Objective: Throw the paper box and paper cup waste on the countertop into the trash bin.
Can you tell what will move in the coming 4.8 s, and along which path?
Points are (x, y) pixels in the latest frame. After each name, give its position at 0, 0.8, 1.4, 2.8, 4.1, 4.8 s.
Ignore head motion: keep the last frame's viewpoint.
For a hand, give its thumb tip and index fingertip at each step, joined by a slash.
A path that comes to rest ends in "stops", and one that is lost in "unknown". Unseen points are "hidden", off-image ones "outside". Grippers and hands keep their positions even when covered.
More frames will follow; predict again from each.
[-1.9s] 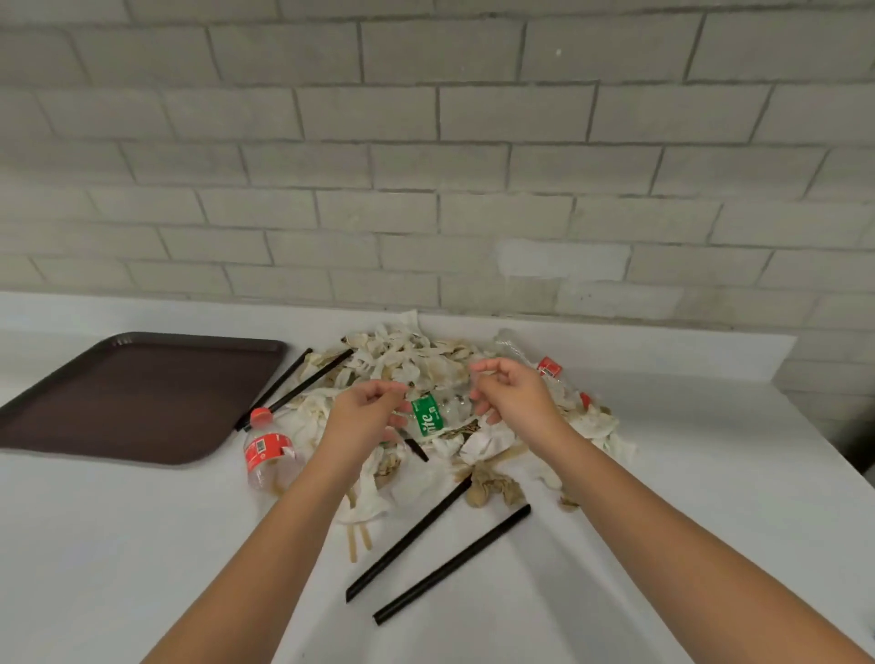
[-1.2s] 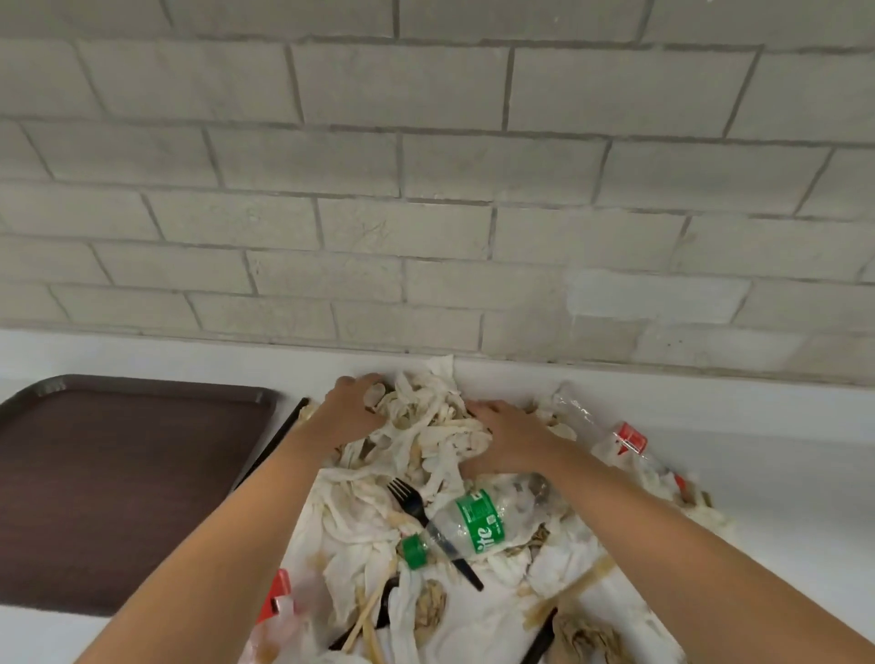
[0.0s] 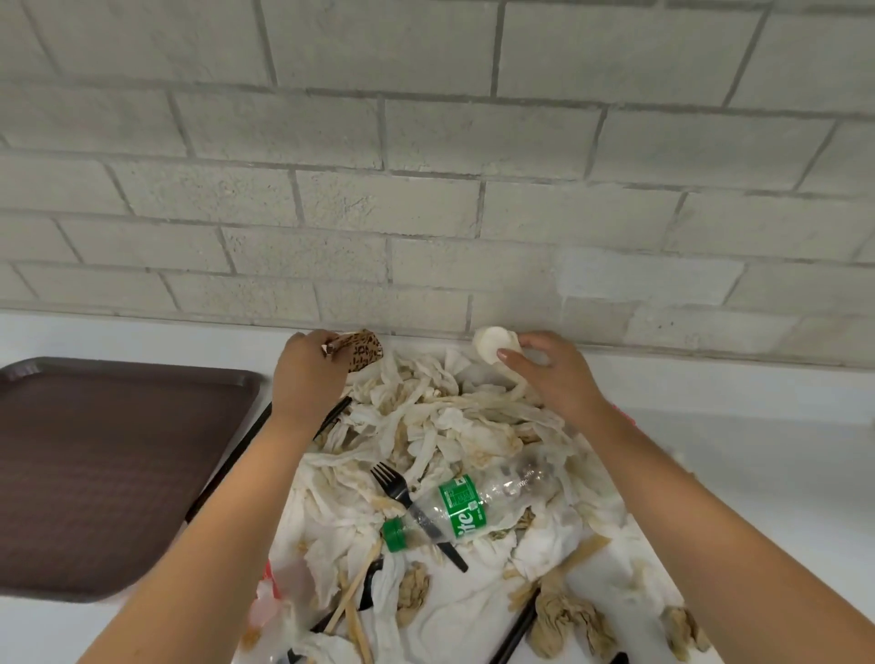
leopard-print paper cup: (358, 350) outside outside hidden hidden hidden
flattened white paper cup: (498, 348) outside outside hidden hidden hidden
pile of crumpled white tissues: (444, 452) (444, 452) (444, 452) (444, 452) (462, 442) (427, 436)
left hand: (346, 343)/(338, 340) outside outside (407, 636)/(414, 647) (438, 449)/(445, 396) (363, 441)/(348, 420)
right hand: (501, 351)/(505, 345) outside outside (579, 592)/(570, 588) (568, 483)/(560, 455) (479, 410)/(493, 381)

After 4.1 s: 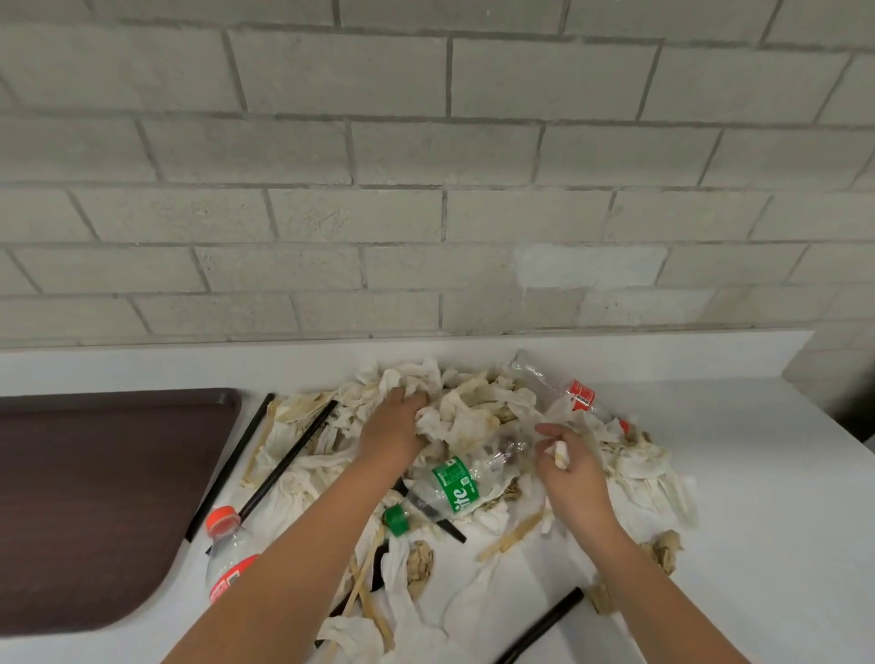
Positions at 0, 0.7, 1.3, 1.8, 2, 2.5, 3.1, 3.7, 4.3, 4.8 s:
brown-stained white paper box: hidden hidden hidden hidden (311, 404) (302, 381) (311, 333) outside outside outside
small folded white paper carton: hidden hidden hidden hidden (494, 360) (541, 439) (534, 460) outside outside hidden
pile of crumpled white tissues: (444, 431) (412, 429) (414, 426) (450, 423) stops
left hand: (425, 438)/(426, 389) (356, 438)/(337, 421) (433, 487)/(446, 443) (301, 406)/(309, 380) (321, 417)/(316, 408) (308, 386)/(301, 372) (293, 346)/(289, 311) outside outside outside
right hand: (543, 450)/(534, 427) (460, 395)/(469, 369) (454, 423)/(456, 384) (448, 390)/(473, 339) (476, 370)/(472, 341) (529, 406)/(514, 392) (516, 446)/(513, 430) outside outside outside

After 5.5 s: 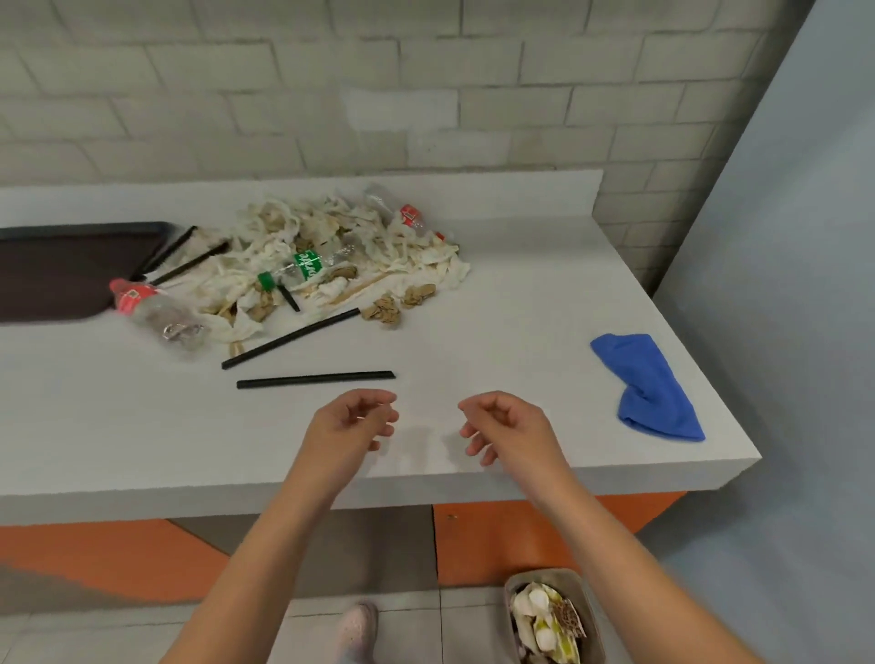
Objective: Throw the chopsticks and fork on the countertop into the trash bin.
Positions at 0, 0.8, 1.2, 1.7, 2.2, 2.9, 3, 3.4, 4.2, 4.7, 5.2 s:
black chopstick: (291, 338) (294, 294) (136, 211) (165, 241) (163, 227) (185, 226) (175, 213) (101, 212) (110, 250) (195, 305) (213, 279)
black chopstick: (316, 379) (330, 345) (267, 260) (199, 258) (210, 251) (243, 196) (244, 217) (217, 304) (242, 260) (293, 233) (338, 262)
black chopstick: (164, 253) (164, 253) (164, 253) (164, 253) (176, 235) (185, 226) (174, 212) (98, 208) (113, 246) (223, 301) (231, 274)
black chopstick: (189, 264) (189, 264) (189, 264) (189, 264) (196, 255) (219, 169) (217, 195) (213, 291) (236, 248) (270, 214) (312, 245)
left hand: (384, 408)/(395, 400) (279, 298)/(282, 302) (126, 198)/(136, 204) (154, 254)/(155, 256) (173, 244)/(163, 250) (187, 243)/(184, 250) (179, 229)/(176, 234) (109, 226)/(113, 243) (119, 256)/(110, 281) (216, 305)/(203, 301) (228, 290)/(204, 290)
right hand: (465, 407)/(459, 411) (324, 335)/(321, 338) (255, 257)/(264, 261) (196, 246)/(189, 251) (209, 234)/(209, 236) (237, 195)/(239, 206) (231, 223)/(231, 232) (215, 303)/(223, 303) (252, 256)/(259, 258) (276, 241)/(280, 250) (318, 272)/(327, 280)

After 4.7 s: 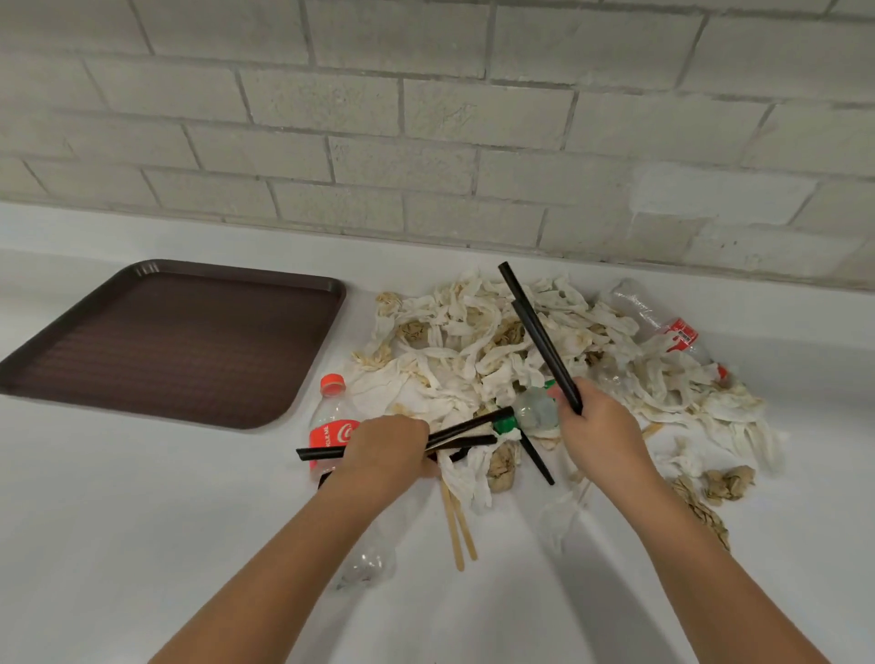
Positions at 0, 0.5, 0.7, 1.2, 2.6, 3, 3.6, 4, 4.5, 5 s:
black chopstick: (410, 446) (443, 417) (426, 398) (457, 407) (458, 445) (435, 445) (449, 460) (435, 467) (440, 491) (423, 472)
black chopstick: (551, 359) (599, 401) (540, 400) (587, 410) (576, 443) (610, 414) (696, 355) (685, 364) (639, 399) (670, 399)
black chopstick: (437, 437) (454, 403) (443, 387) (451, 383) (437, 423) (410, 425) (437, 431) (425, 443) (441, 456) (418, 443)
black chopstick: (541, 338) (579, 383) (528, 385) (558, 413) (557, 448) (590, 402) (670, 334) (683, 340) (634, 383) (666, 385)
black plastic fork: (536, 459) (536, 459) (542, 436) (589, 449) hidden hidden hidden hidden hidden hidden
black plastic spoon: hidden hidden hidden (448, 408) hidden hidden (444, 445) (436, 451) (452, 464) (432, 451)
wooden stir stick: hidden hidden hidden hidden hidden (606, 425) (683, 374) hidden hidden hidden
left hand: (442, 455)/(417, 438) (462, 436)/(431, 433) (447, 414)/(421, 406) (450, 420)/(435, 428) (460, 462)/(447, 474) (447, 452)/(453, 475) (464, 468)/(445, 477) (442, 479)/(427, 485) (456, 482)/(442, 492) (439, 466)/(418, 469)
right hand: (556, 388)/(549, 394) (594, 432)/(601, 444) (533, 441)/(556, 439) (605, 460)/(613, 467) (593, 483)/(592, 472) (617, 439)/(615, 429) (675, 384)/(685, 413) (683, 394)/(684, 403) (635, 455)/(662, 451) (681, 438)/(685, 455)

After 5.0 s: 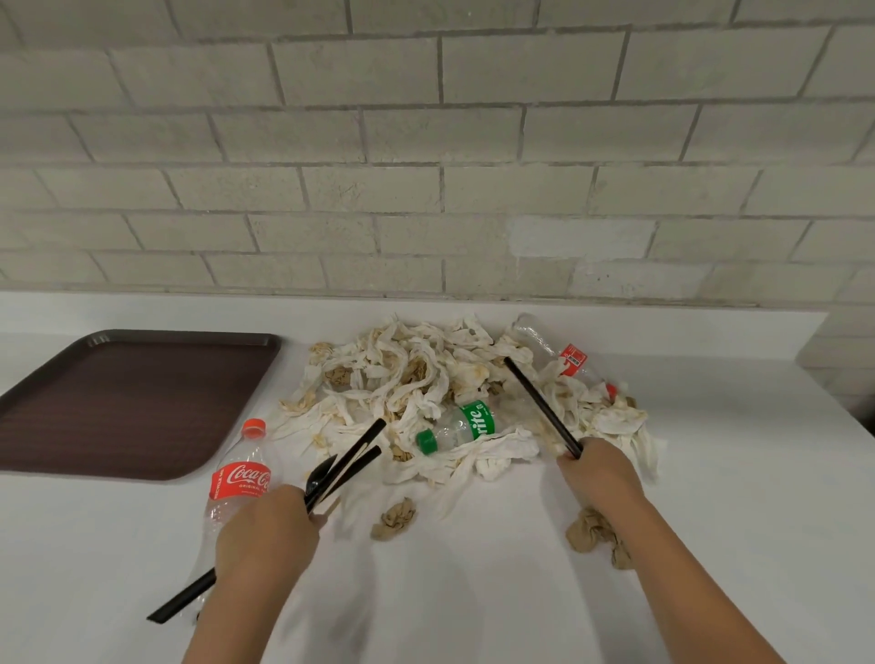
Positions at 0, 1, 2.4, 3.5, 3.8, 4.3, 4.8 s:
black chopstick: (312, 502) (281, 454) (315, 435) (329, 434) (374, 457) outside outside
black chopstick: (552, 418) (536, 366) (514, 396) (537, 265) (769, 303) outside outside
black chopstick: (328, 479) (266, 448) (305, 423) (318, 423) (362, 441) (662, 657) outside
black chopstick: (543, 405) (528, 340) (497, 383) (528, 235) (793, 242) outside outside
black plastic fork: hidden hidden hidden (523, 256) (719, 313) outside outside
black plastic spoon: (320, 482) (284, 427) (326, 428) (337, 418) (386, 438) (708, 660) outside
white plastic spoon: hidden hidden hidden (473, 335) (615, 382) outside outside
wooden stir sticks: hidden (280, 459) (322, 445) (332, 446) (379, 482) outside outside
wooden stir stick: hidden hidden hidden (515, 272) (698, 325) outside outside
left hand: (325, 495)/(309, 500) (305, 430)/(296, 438) (335, 425)/(349, 442) (354, 418)/(356, 446) (401, 443)/(405, 477) outside outside
right hand: (563, 453)/(568, 468) (515, 380)/(516, 391) (515, 427)/(528, 418) (497, 290)/(519, 308) (674, 307)/(666, 336) outside outside

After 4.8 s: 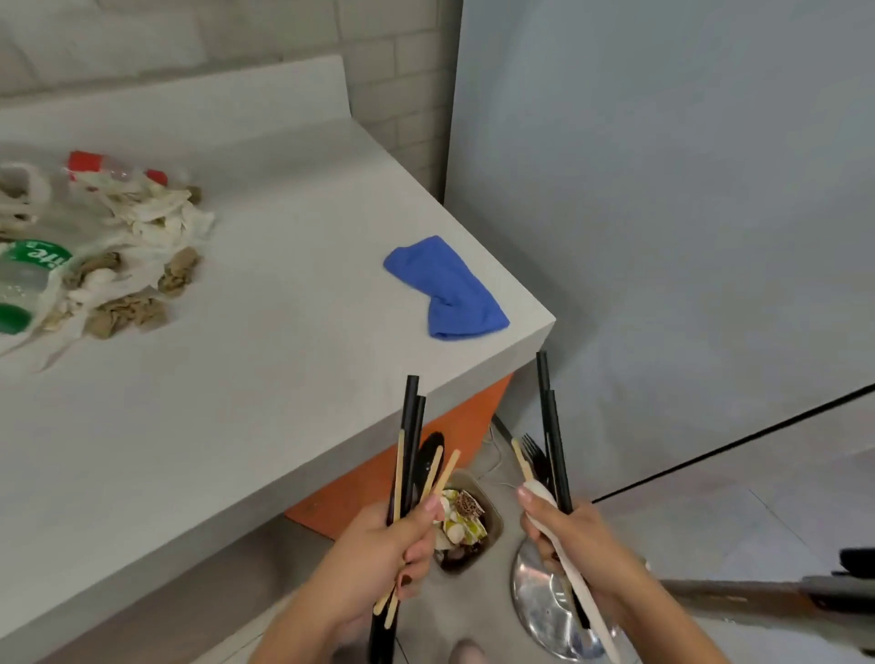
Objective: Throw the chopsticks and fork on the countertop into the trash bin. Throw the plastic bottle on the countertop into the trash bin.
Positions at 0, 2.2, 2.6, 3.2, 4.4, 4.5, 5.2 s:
pile of crumpled white tissues: (103, 226) (103, 226) (103, 226) (103, 226) (103, 226) outside outside
right hand: (513, 493)/(532, 527) (458, 496)/(469, 509) (456, 484)/(466, 478) (446, 437)/(466, 433) outside outside (10, 306)/outside

